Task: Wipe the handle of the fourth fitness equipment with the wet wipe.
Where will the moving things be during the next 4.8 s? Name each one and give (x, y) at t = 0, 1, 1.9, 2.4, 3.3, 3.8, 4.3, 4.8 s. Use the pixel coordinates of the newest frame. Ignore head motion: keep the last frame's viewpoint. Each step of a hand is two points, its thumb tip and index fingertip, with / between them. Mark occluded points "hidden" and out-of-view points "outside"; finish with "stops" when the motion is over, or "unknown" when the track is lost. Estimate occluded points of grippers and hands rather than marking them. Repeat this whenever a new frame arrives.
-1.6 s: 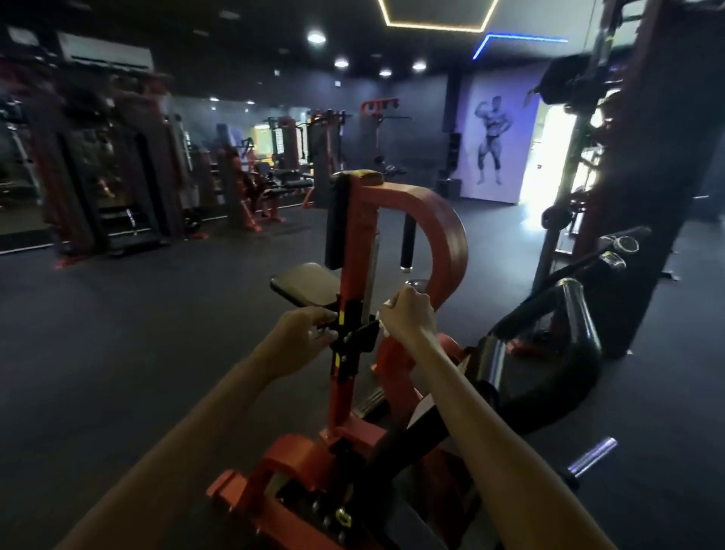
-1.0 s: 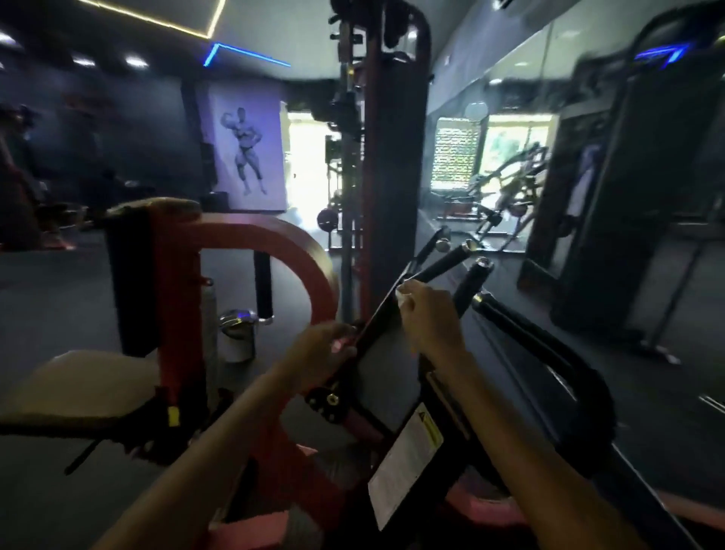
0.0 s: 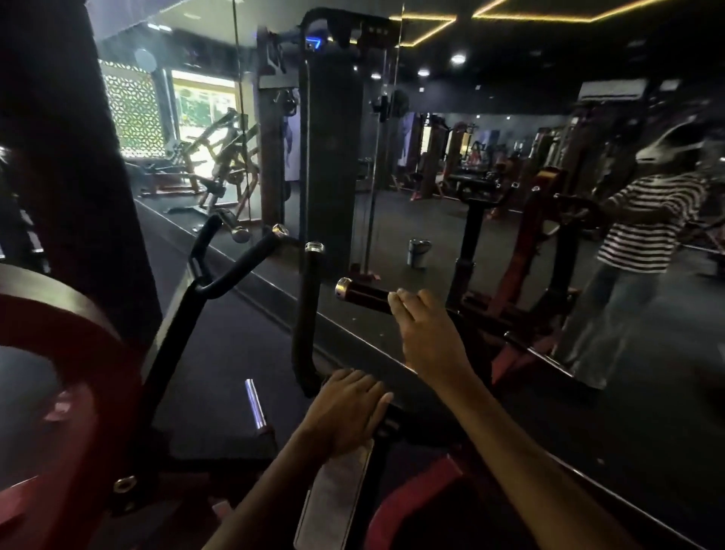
white wet wipe: hidden (448, 423) hidden hidden (427, 390) (455, 316) (475, 422) (431, 459)
left hand: (387, 389)/(382, 400) (382, 423)/(384, 393) stops
right hand: (412, 322)/(402, 296) (433, 441)/(436, 422) (473, 372)/(461, 344) (463, 375)/(459, 371) (440, 398)/(435, 383) (470, 317)/(457, 304) (476, 424)/(479, 405) (453, 441)/(448, 441)

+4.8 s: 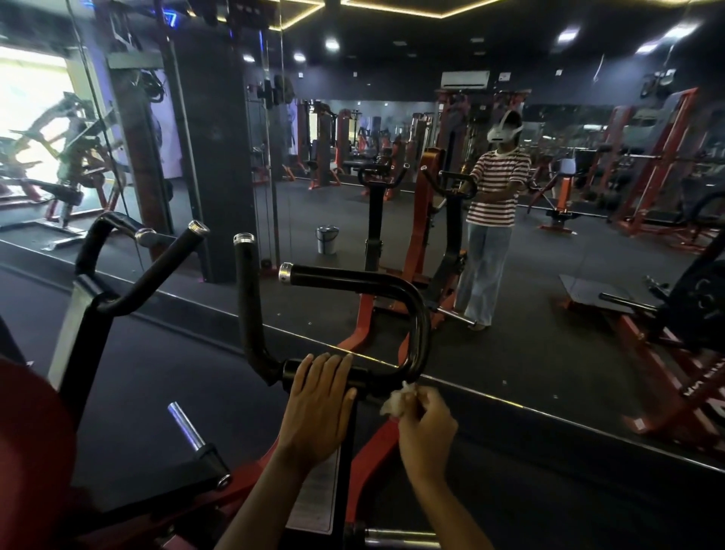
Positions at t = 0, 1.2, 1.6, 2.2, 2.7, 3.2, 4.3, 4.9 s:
white wet wipe: (398, 400) (287, 303) (261, 349) (240, 332) (255, 368) (262, 317) (238, 330) hidden
left hand: (348, 385)/(345, 363) (321, 391)/(302, 352) (331, 392)/(303, 357) (344, 392)/(313, 362) (338, 396)/(308, 366) stops
right hand: (412, 381)/(408, 382) (300, 301)/(282, 296) (255, 345)/(243, 349) (238, 323)/(231, 325) (252, 364)/(242, 369) (258, 316)/(262, 321) (236, 325)/(226, 320) (237, 380)/(236, 380)

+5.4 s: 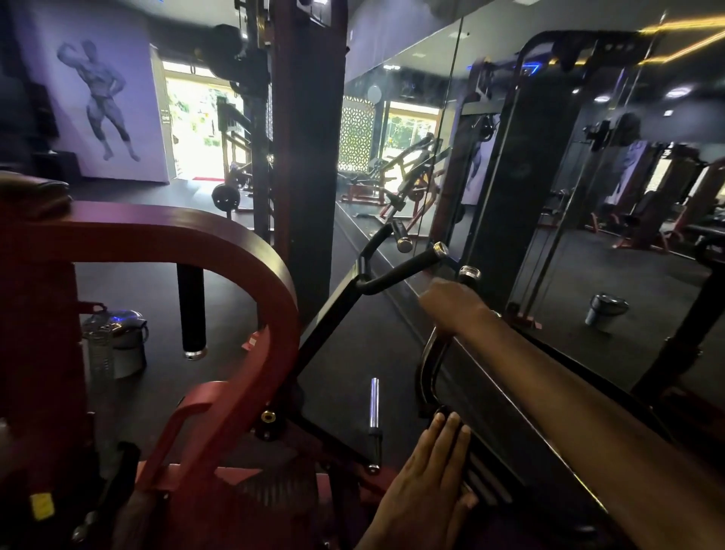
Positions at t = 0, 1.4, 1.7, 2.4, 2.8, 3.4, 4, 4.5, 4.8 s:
white wet wipe: hidden hidden hidden (462, 297) (447, 360) (438, 305) (424, 336) (448, 287) (425, 284)
left hand: (471, 485)/(458, 429) (454, 450)/(434, 388) unknown
right hand: (436, 301)/(432, 296) (445, 346)/(441, 327) unknown

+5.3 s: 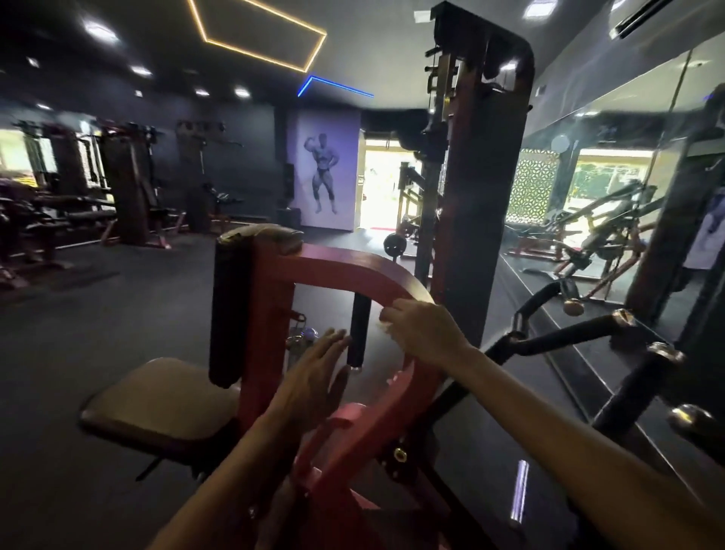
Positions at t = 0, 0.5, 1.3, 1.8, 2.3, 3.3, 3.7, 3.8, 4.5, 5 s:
white wet wipe: (385, 325) (347, 298) (342, 361) (355, 299) (346, 362) (359, 321) (365, 304) (366, 307) (332, 311) (345, 310)
left hand: (346, 359)/(346, 332) (326, 282)/(332, 254) stops
right hand: (391, 326)/(386, 321) (355, 311)/(352, 298) (343, 364)/(340, 364) (355, 328)/(357, 301) (362, 347)/(359, 347) unknown

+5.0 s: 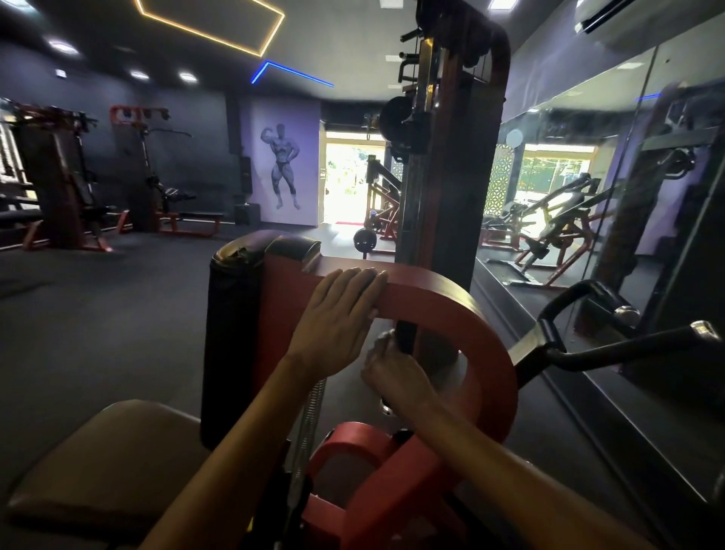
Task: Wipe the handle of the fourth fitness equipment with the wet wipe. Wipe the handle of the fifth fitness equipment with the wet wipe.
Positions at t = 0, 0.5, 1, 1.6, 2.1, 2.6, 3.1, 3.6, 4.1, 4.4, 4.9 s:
white wet wipe: (383, 339) (381, 346) (385, 344) (368, 395) (73, 526) outside outside outside outside (13, 273) (154, 276)
left hand: (371, 307)/(376, 272) (370, 307)/(377, 274) (369, 308)/(375, 273) (362, 340)/(359, 294) outside unknown
right hand: (399, 381)/(397, 361) (390, 386)/(387, 372) (397, 397)/(393, 368) (368, 390)/(360, 394) (57, 540)/(54, 530) outside outside outside outside (11, 270)/(15, 276) (160, 272)/(153, 270)

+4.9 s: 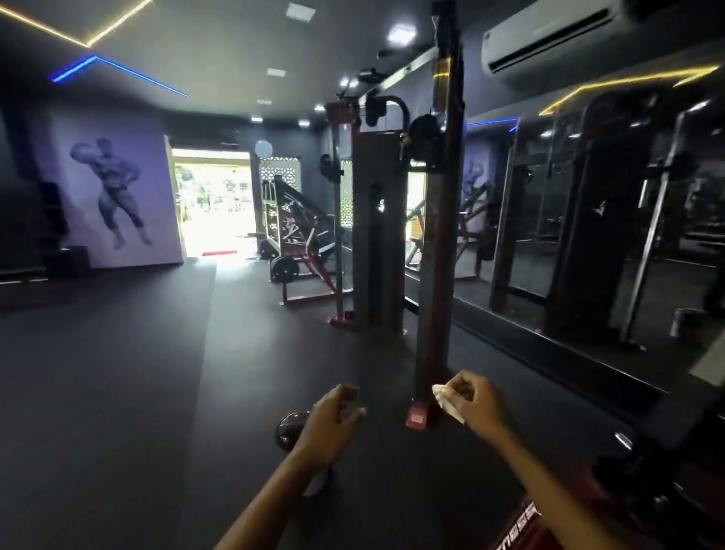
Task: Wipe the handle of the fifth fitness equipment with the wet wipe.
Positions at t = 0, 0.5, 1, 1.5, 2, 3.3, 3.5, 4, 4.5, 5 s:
white wet wipe: (446, 401) (477, 339) (535, 319) (627, 324) (696, 313) hidden hidden outside outside outside
left hand: (366, 409)/(362, 393) (415, 329)/(417, 322) (477, 299)/(483, 293) (534, 302)/(542, 294) (652, 310)/(668, 304) outside outside outside outside outside
right hand: (441, 390)/(447, 393) (473, 334)/(479, 338) (539, 316)/(537, 316) (626, 319)/(625, 322) (701, 308)/(694, 312) outside outside outside outside outside

